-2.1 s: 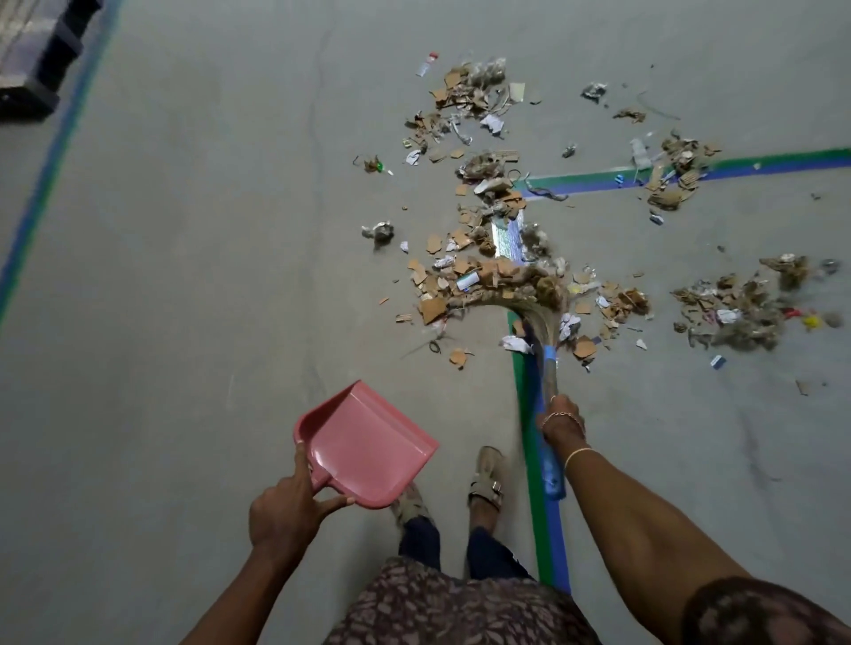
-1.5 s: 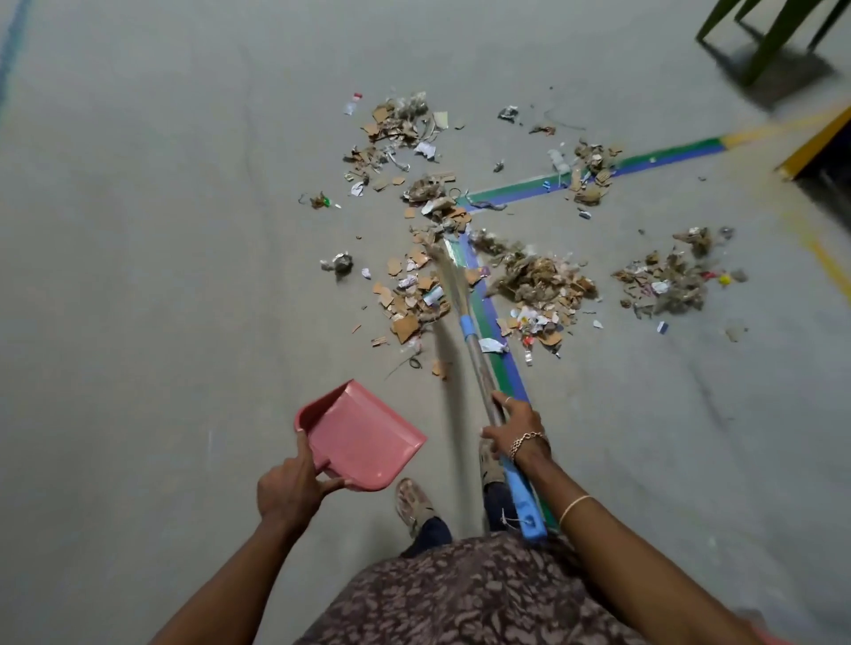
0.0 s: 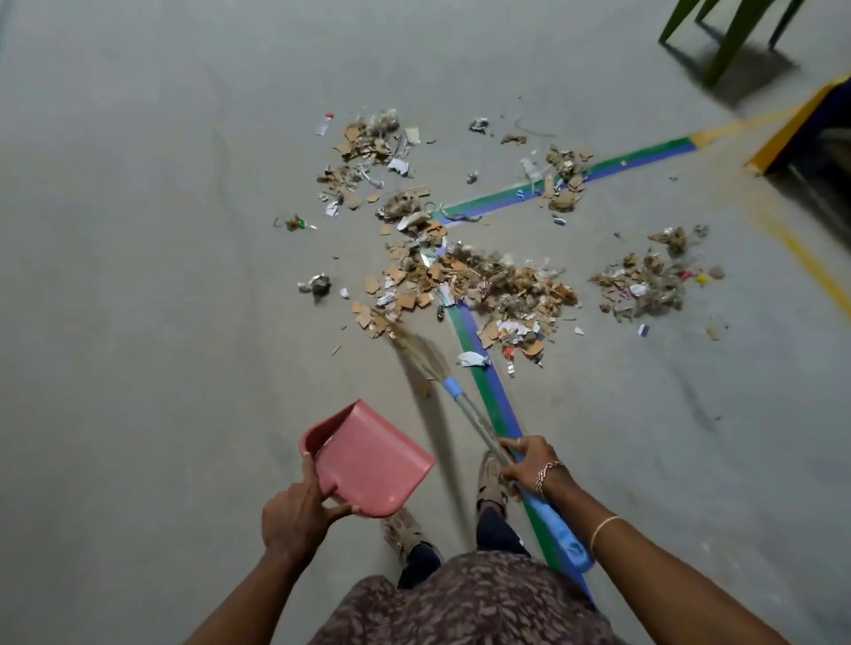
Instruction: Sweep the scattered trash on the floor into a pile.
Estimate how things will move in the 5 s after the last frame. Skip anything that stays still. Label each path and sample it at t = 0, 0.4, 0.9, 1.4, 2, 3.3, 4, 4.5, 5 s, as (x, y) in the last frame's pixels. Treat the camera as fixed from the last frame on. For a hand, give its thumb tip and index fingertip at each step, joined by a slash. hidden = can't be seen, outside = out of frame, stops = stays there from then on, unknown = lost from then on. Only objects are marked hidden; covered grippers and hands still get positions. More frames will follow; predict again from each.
pink plastic dustpan: (366, 459) (360, 468) (401, 423) (419, 387) (355, 422) (265, 359) (254, 327) (227, 317) (157, 342)
grass broom with blue handle: (473, 416) (476, 434) (571, 340) (534, 322) (443, 368) (351, 305) (385, 281) (390, 255) (235, 278)
heap of cardboard scraps, paper and dust: (468, 283) (470, 278) (493, 265) (472, 277) (472, 277) (472, 277) (445, 245) (440, 248) (432, 248)
left hand: (361, 506)/(305, 451) (358, 511)/(295, 463) (401, 462)/(340, 415) (422, 423)/(357, 382) (364, 463)/(287, 431) (258, 390)/(210, 352) (248, 356)/(199, 322) (211, 347)/(175, 311) (142, 365)/(104, 337)
right hand: (513, 479)/(503, 447) (503, 482)/(499, 469) (563, 382)/(564, 372) (553, 377)/(551, 352) (453, 407)/(453, 396) (375, 338)/(377, 322) (395, 316)/(392, 305) (376, 293)/(392, 284) (245, 316)/(256, 303)

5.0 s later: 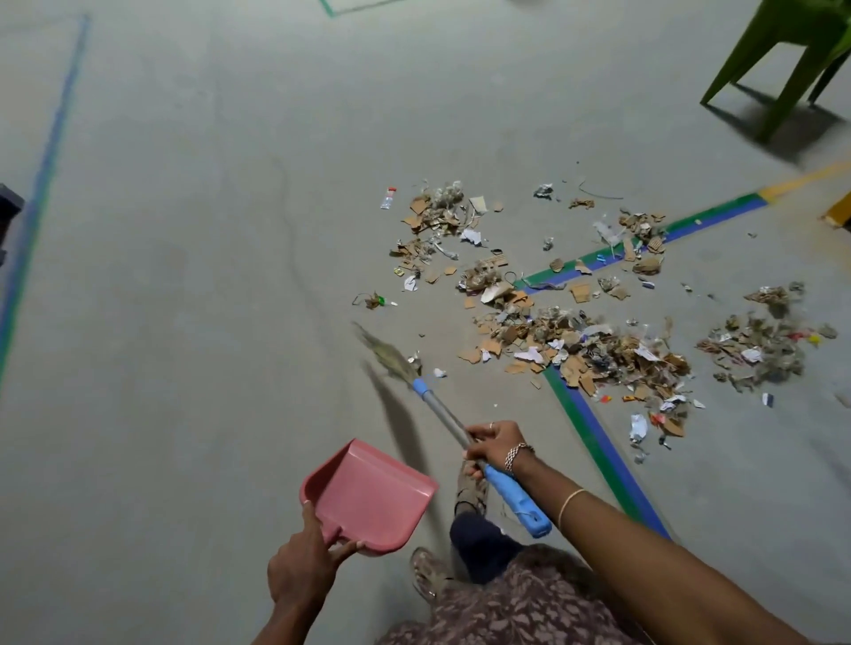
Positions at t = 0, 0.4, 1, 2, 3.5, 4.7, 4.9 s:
pink plastic dustpan: (366, 497) (337, 441) (376, 365) (385, 359) (419, 361) (432, 356) (413, 351)
grass broom with blue handle: (443, 414) (443, 385) (568, 324) (530, 345) (610, 347) (608, 346) (561, 323)
heap of cardboard scraps, paper and dust: (578, 346) (578, 346) (587, 320) (586, 313) (607, 310) (594, 316) (594, 316)
left hand: (363, 534)/(304, 495) (335, 474)/(273, 439) (365, 396)/(323, 352) (368, 387)/(336, 342) (399, 388)/(373, 340) (413, 381)/(390, 328) (395, 375)/(371, 327)
right hand: (469, 463)/(468, 442) (451, 420)/(453, 408) (550, 357)/(554, 351) (516, 374)/(520, 374) (590, 379)/(598, 379) (563, 387)/(578, 386) (525, 358)/(538, 359)

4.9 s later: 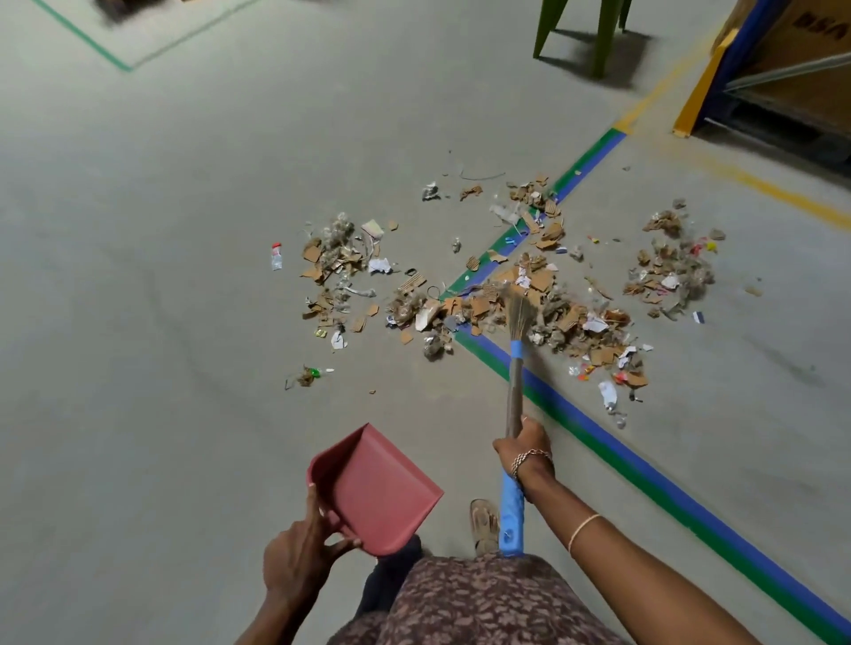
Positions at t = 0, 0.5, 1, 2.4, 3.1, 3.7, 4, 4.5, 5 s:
pink plastic dustpan: (372, 489) (254, 480) (179, 481) (225, 423) (347, 347) (326, 335) (298, 353) (235, 330) (173, 342)
grass broom with blue handle: (515, 386) (350, 376) (264, 404) (347, 400) (497, 285) (432, 285) (404, 302) (416, 249) (273, 273)
heap of cardboard scraps, paper and dust: (525, 306) (525, 306) (525, 306) (525, 306) (520, 244) (521, 240) (498, 237) (428, 227) (384, 222)
left hand: (364, 538)/(311, 484) (248, 524)/(199, 493) (166, 521)/(114, 488) (214, 456)/(173, 421) (343, 378)/(297, 347) (320, 363)/(275, 331) (293, 379)/(245, 356) (222, 354)/(189, 333) (161, 366)/(127, 345)
right hand: (495, 445)/(507, 432) (379, 431)/(379, 399) (280, 428)/(290, 420) (357, 431)/(363, 435) (489, 320)/(502, 310) (447, 326)/(449, 306) (414, 336)/(418, 325) (381, 285)/(401, 282) (279, 303)/(288, 290)

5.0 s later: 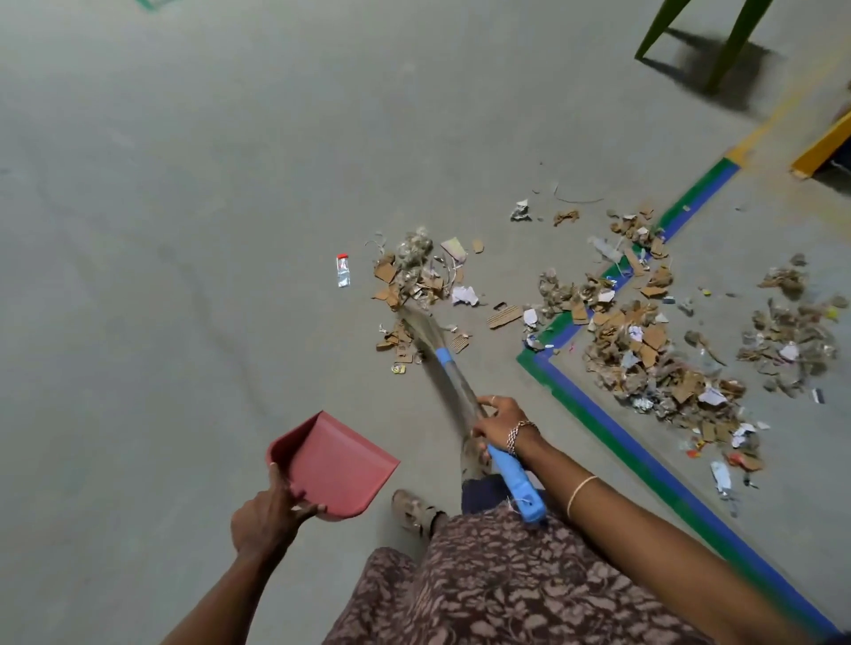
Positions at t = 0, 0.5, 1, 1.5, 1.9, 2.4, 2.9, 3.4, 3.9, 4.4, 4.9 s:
pink plastic dustpan: (331, 465) (286, 440) (319, 373) (299, 358) (236, 357) (220, 347) (246, 320) (238, 305) (217, 277) (258, 248) (224, 234)
grass broom with blue handle: (460, 384) (427, 362) (550, 334) (429, 319) (333, 333) (421, 330) (412, 315) (331, 274) (357, 262) (431, 234) (312, 251)
heap of cardboard scraps, paper and dust: (645, 356) (618, 323) (624, 324) (602, 329) (602, 329) (563, 312) (544, 290) (544, 290) (558, 268) (582, 289) (581, 309)
left hand: (326, 508)/(273, 466) (281, 480)/(224, 451) (304, 406)/(262, 368) (278, 385)/(249, 346) (212, 389)/(181, 347) (198, 370)/(171, 331) (222, 346)/(205, 303) (217, 330)/(193, 294) (199, 302)/(165, 267) (234, 268)/(214, 230) (199, 246)/(196, 212)
right hand: (480, 435)/(476, 406) (430, 396)/(433, 396) (521, 362)/(527, 369) (418, 372)/(426, 358) (335, 373)/(345, 364) (395, 358)/(404, 364) (385, 359)/(397, 348) (320, 316)/(346, 300) (344, 297)/(353, 296) (397, 261)/(413, 263) (300, 291)/(322, 285)

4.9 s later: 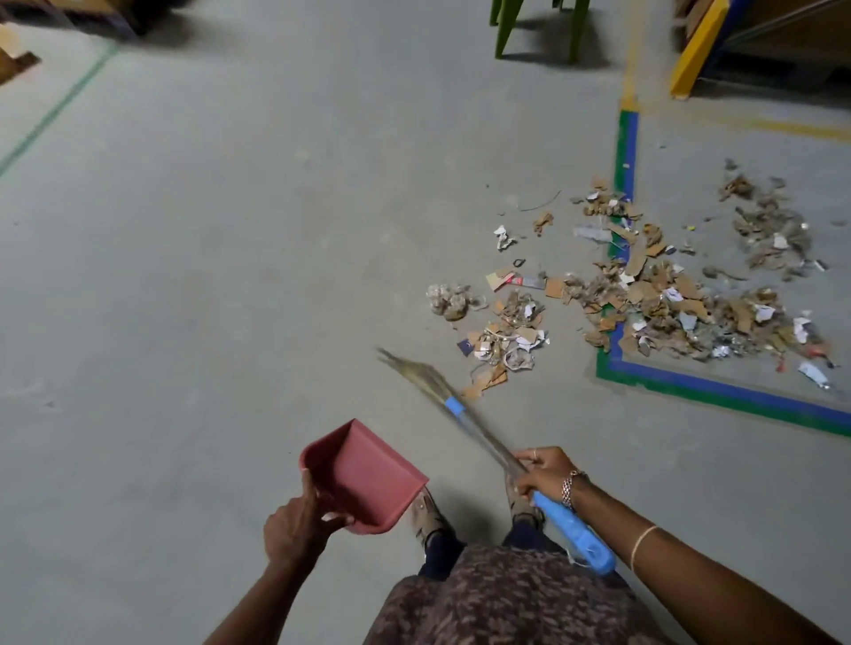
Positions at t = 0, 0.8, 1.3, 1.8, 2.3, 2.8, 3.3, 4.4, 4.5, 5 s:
pink plastic dustpan: (362, 476) (351, 488) (398, 534) (458, 530) (475, 452) (478, 386) (501, 343) (514, 352) (507, 349) (463, 362)
grass broom with blue handle: (483, 436) (513, 442) (534, 545) (661, 459) (579, 445) (650, 343) (641, 298) (672, 255) (670, 258) (544, 334)
heap of cardboard scraps, paper and dust: (665, 303) (665, 303) (665, 303) (759, 341) (771, 320) (726, 264) (762, 240) (768, 226) (768, 227) (736, 249)
left hand: (354, 515)/(307, 471) (340, 528)/(301, 480) (386, 576)/(338, 518) (448, 577)/(395, 514) (464, 485)/(417, 429) (468, 407)/(431, 360) (491, 365)/(458, 320) (517, 377)/(457, 339) (508, 374)/(452, 334) (464, 391)/(412, 356)
right hand: (526, 497)/(520, 466) (537, 516)/(532, 495) (560, 586)/(566, 591) (670, 519)/(667, 511) (622, 501)/(607, 468) (649, 383)/(649, 384) (656, 353)/(647, 339) (656, 285)/(656, 287) (658, 293)/(661, 295) (578, 372)/(571, 364)

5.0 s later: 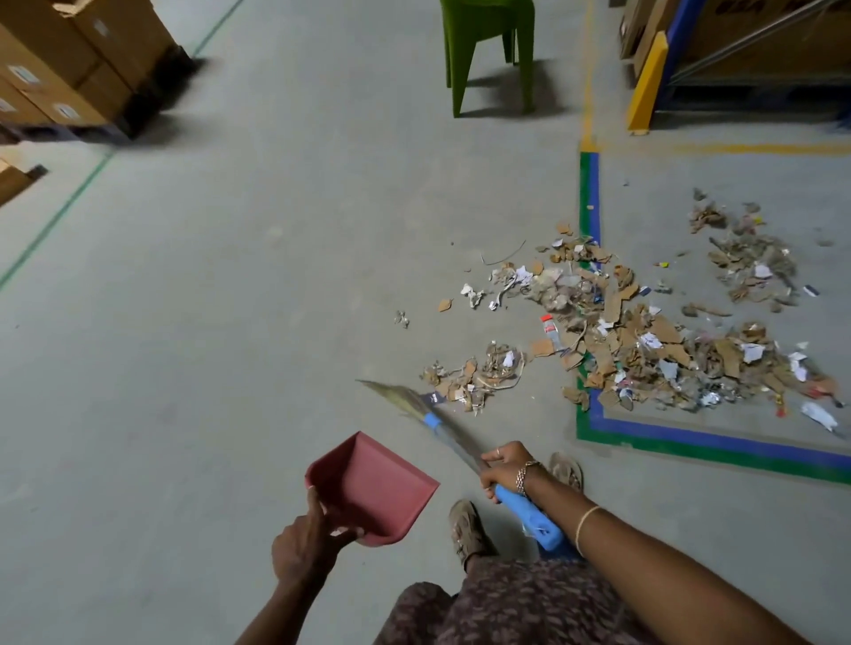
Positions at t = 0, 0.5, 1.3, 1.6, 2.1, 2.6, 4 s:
pink plastic dustpan: (370, 488) (359, 517) (375, 498) (372, 496) (385, 484) (428, 460) (400, 404)
grass broom with blue handle: (457, 446) (527, 424) (464, 444) (482, 433) (558, 413) (542, 443) (459, 329)
heap of cardboard scraps, paper and dust: (645, 343) (624, 354) (618, 348) (620, 345) (633, 340) (645, 328) (645, 328)
left hand: (365, 527)/(314, 487) (355, 558)/(305, 521) (368, 536)/(323, 494) (365, 538)/(318, 493) (378, 521)/(337, 480) (423, 497)/(375, 450) (406, 439)/(348, 415)
right hand: (490, 493)/(491, 477) (521, 468)/(521, 466) (492, 496)/(494, 469) (497, 476)/(503, 459) (561, 470)/(572, 468) (573, 484)/(563, 457) (491, 374)/(476, 349)

